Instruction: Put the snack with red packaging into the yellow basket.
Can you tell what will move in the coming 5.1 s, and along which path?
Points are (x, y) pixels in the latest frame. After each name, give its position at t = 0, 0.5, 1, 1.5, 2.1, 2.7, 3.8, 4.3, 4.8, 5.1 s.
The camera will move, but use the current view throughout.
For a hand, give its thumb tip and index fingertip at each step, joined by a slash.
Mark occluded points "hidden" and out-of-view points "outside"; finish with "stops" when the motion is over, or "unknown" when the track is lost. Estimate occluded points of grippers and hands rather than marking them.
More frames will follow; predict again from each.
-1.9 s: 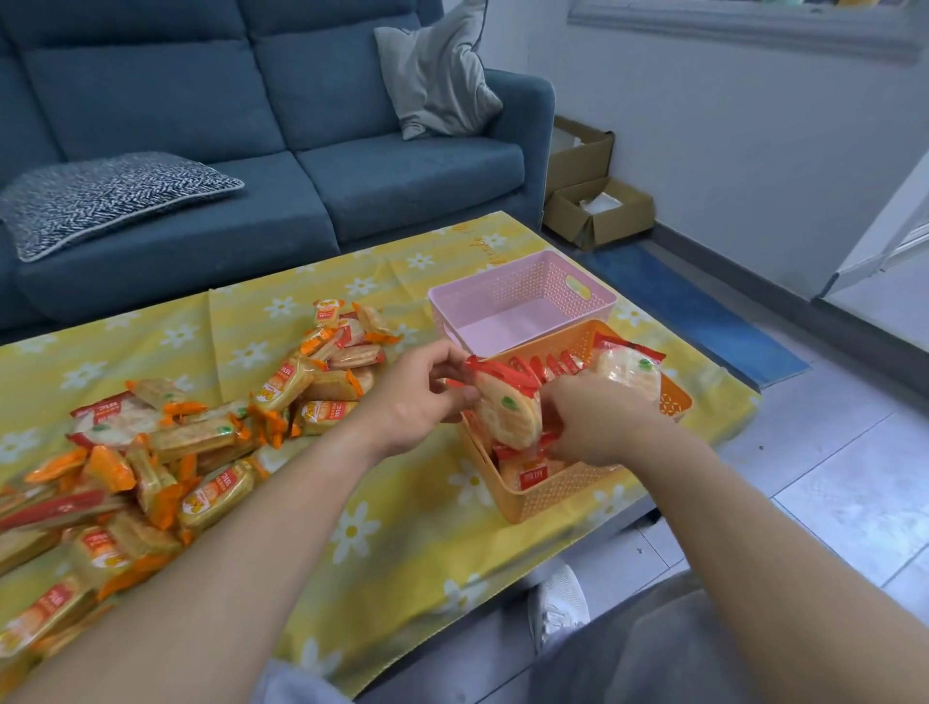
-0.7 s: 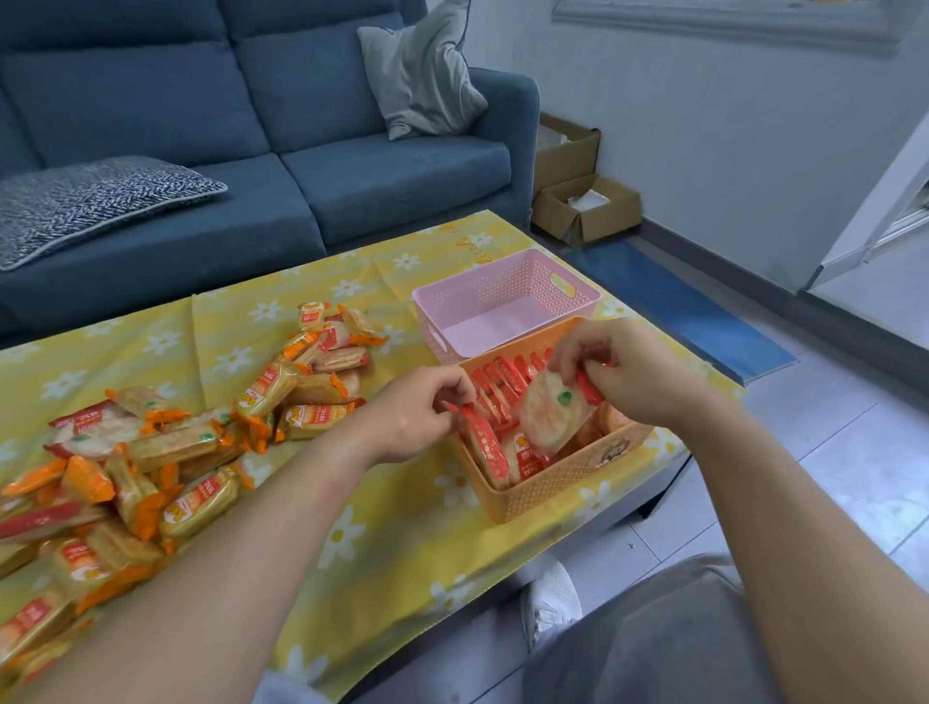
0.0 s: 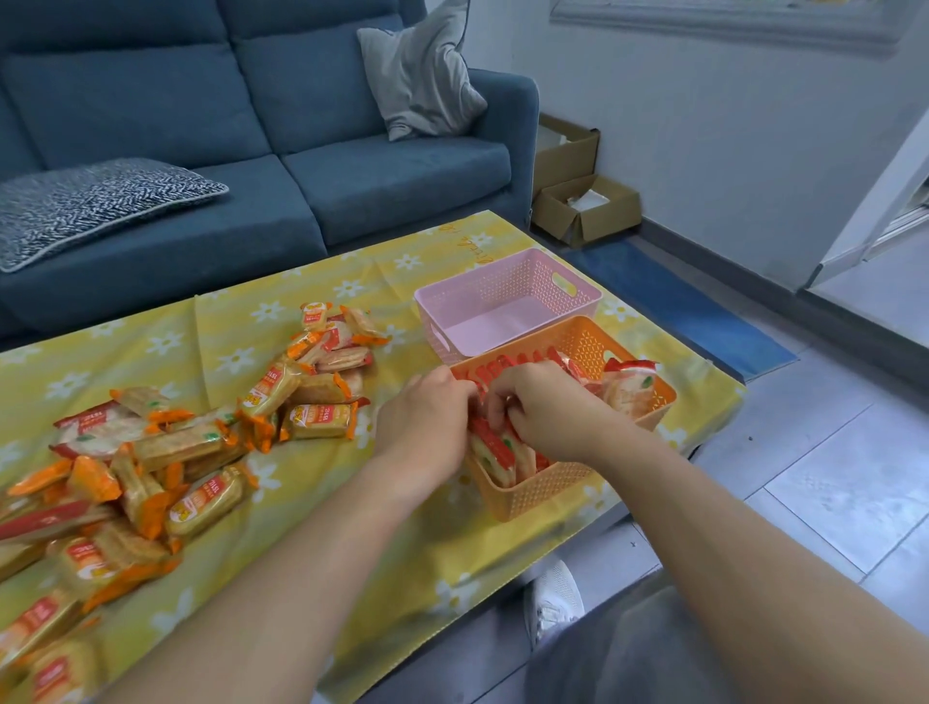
red-wrapped round rice cracker: (528, 451) (528, 451) (540, 449) (546, 441) (532, 446) hidden hidden hidden hidden hidden
red-wrapped round rice cracker: (629, 386) (629, 386) (629, 386) (629, 386) (641, 398) (625, 410) (567, 422) hidden hidden hidden
red-wrapped round rice cracker: hidden hidden hidden hidden hidden hidden (626, 388) (583, 423) (569, 416) (543, 415)
left hand: (459, 406)/(481, 407) (518, 433)/(511, 414) (504, 434)/(499, 412) (533, 437)/(511, 414) (502, 432)/(492, 429) (516, 437)/(552, 411) (518, 434)/(532, 393) (522, 431)/(538, 431) (521, 431)/(535, 425) (533, 431)/(535, 372)
right hand: (526, 408)/(495, 431) (535, 395)/(531, 384) (551, 405)/(537, 412) (574, 414)/(527, 434) (625, 357)/(585, 342) (600, 362)/(574, 360) (527, 418)/(538, 430) (590, 413)/(575, 402) (553, 396)/(572, 398) (559, 389)/(556, 400)

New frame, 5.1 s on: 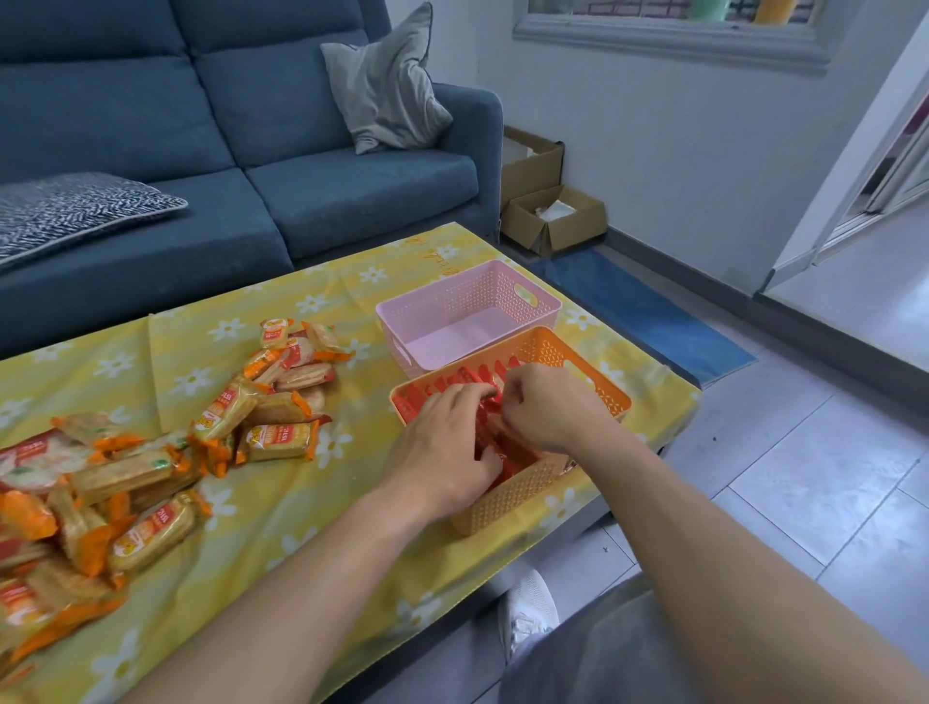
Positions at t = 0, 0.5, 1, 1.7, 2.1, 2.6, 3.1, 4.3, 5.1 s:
red-wrapped round rice cracker: (501, 428) (516, 453) hidden hidden hidden hidden hidden hidden hidden
red-wrapped round rice cracker: hidden (555, 432) (539, 431) (523, 412) (519, 438) hidden hidden hidden hidden
red-wrapped round rice cracker: (292, 353) (292, 353) (292, 353) (292, 353) (292, 353) (292, 353) (292, 353) (164, 331) (184, 339)
red-wrapped round rice cracker: (305, 376) (305, 376) (305, 376) (305, 376) (305, 376) (305, 376) (293, 378) (234, 345) (190, 348)
orange-wrapped oblong snack: (224, 412) (224, 412) (224, 412) (224, 412) (224, 412) (224, 412) (219, 406) (238, 457) (238, 457)
left hand: (491, 445)/(492, 385) (500, 454)/(513, 419) (503, 453)/(513, 427) (499, 455)/(505, 403) (498, 448)/(508, 416) (415, 411)/(434, 399) (186, 401)/(200, 372) (130, 328)/(150, 327) (164, 328)/(174, 340)
right hand: (517, 401)/(513, 412) (552, 394)/(539, 394) (536, 423)/(558, 421) (527, 422)/(554, 423) (532, 418)/(541, 444) (453, 382)/(462, 390) (325, 397)/(308, 362) (262, 331)/(261, 339) (266, 377)/(284, 332)

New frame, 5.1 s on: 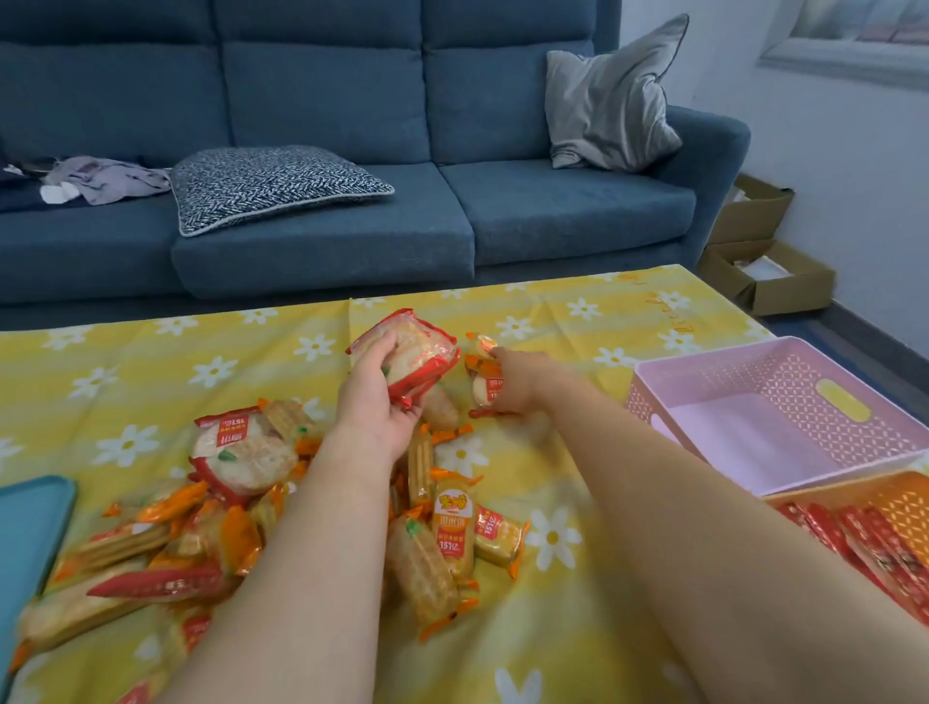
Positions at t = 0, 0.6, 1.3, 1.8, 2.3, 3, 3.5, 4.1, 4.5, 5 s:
red-wrapped round rice cracker: (402, 345) (440, 343) (777, 532) (774, 564) (794, 571) (753, 527) (752, 524) (789, 493) (848, 506) outside
red-wrapped round rice cracker: (421, 366) (472, 390) outside outside outside outside outside outside outside outside
red-wrapped round rice cracker: (491, 389) (548, 404) outside outside outside outside outside outside outside hidden
left hand: (402, 335)/(398, 348) (462, 335)/(447, 346) (908, 528)/(779, 461) (800, 549)/(785, 520) (886, 630)/(812, 510) (826, 543)/(775, 446) (802, 544)/(780, 491) (846, 509)/(839, 464) (915, 526)/(873, 477) outside
right hand: (472, 411)/(494, 358) (538, 397)/(558, 386) outside outside outside outside outside outside outside outside

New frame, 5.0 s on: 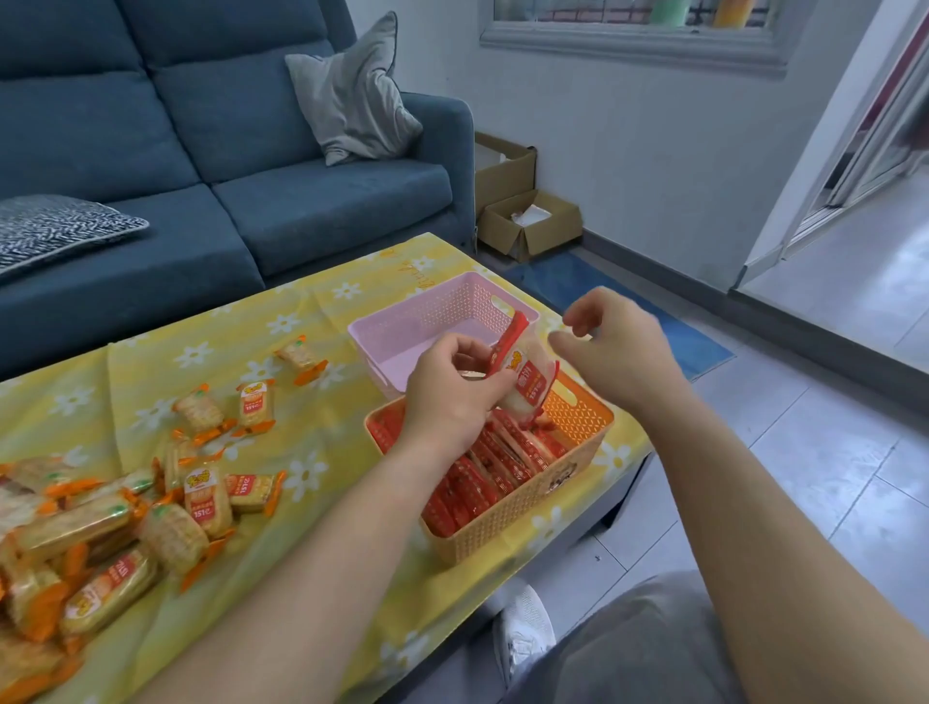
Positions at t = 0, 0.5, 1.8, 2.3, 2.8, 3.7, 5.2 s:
red-wrapped round rice cracker: (523, 372) (574, 389) hidden hidden hidden hidden hidden
red-wrapped round rice cracker: (485, 387) (492, 383) (565, 349) (561, 407) (563, 407) hidden hidden
left hand: (516, 367)/(494, 357) (494, 390)/(482, 353) (594, 377)/(573, 366) (546, 425)/(564, 417) (518, 401)/(533, 397) (4, 679)/outside outside
right hand: (549, 324)/(558, 319) (567, 358)/(572, 377) (565, 323)/(565, 349) (547, 384)/(553, 371) (568, 383)/(574, 388) (31, 634)/outside outside

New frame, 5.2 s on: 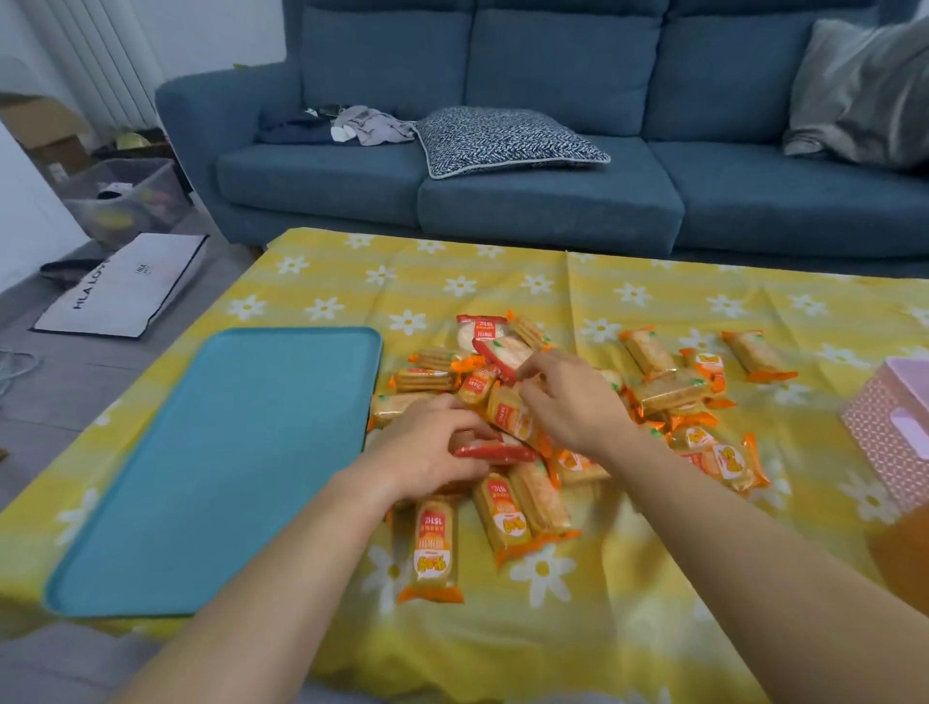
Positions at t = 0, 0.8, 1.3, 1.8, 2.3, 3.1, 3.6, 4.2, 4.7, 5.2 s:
orange-yellow plastic basket: (906, 552) (906, 552) (906, 552) (906, 552) (906, 552) outside (873, 584) outside stops
red-wrapped round rice cracker: (491, 451) (491, 332) (549, 283) (470, 302) (777, 412) outside outside outside outside outside
red-wrapped round rice cracker: (507, 357) (568, 309) (592, 264) (493, 295) (773, 375) outside outside outside outside hidden
red-wrapped round rice cracker: (482, 331) (484, 311) (529, 245) (441, 271) (739, 348) hidden hidden hidden hidden hidden
left hand: (497, 469)/(496, 436) (505, 329)/(473, 321) (551, 293)/(554, 264) (488, 293)/(473, 293) (808, 382)/(807, 375) outside (814, 452)/(784, 461) outside outside outside
right hand: (525, 385)/(518, 376) (593, 298)/(583, 300) (600, 273)/(593, 286) (497, 443)/(519, 391) (793, 354)/(769, 347) outside outside outside outside outside

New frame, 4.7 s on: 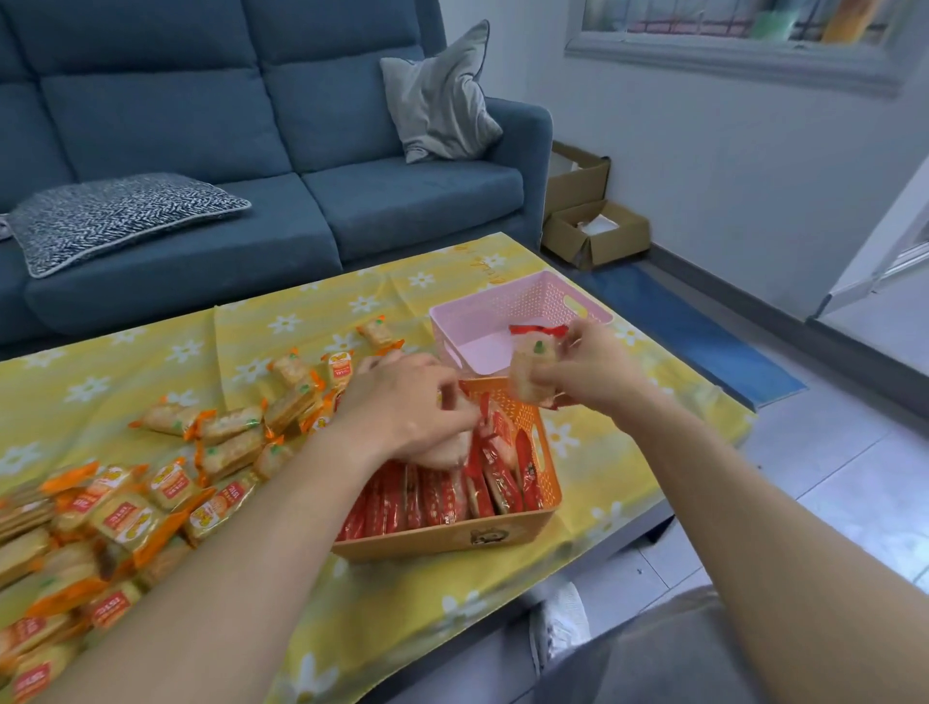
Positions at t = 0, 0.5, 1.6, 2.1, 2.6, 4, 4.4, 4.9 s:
red-wrapped round rice cracker: (536, 364) (522, 397) hidden hidden hidden hidden hidden hidden
red-wrapped round rice cracker: (443, 444) hidden (442, 483) (453, 392) (551, 441) (521, 438) hidden hidden
red-wrapped round rice cracker: hidden hidden (444, 406) (446, 407) (448, 407) (451, 413) (458, 403) (519, 392)
left hand: (484, 407)/(451, 412) (499, 413)/(494, 399) (436, 399)/(422, 414) (467, 402)/(446, 370) (508, 477)/(541, 471) (439, 414)/(426, 361) (448, 415)/(431, 372) (488, 389)/(483, 386)
right hand: (535, 376)/(551, 351) (515, 380)/(534, 391) (434, 447)/(463, 422) (474, 334)/(478, 358) (562, 413)/(539, 407) (512, 385)/(528, 406) (492, 378)/(485, 390) (544, 386)/(541, 393)

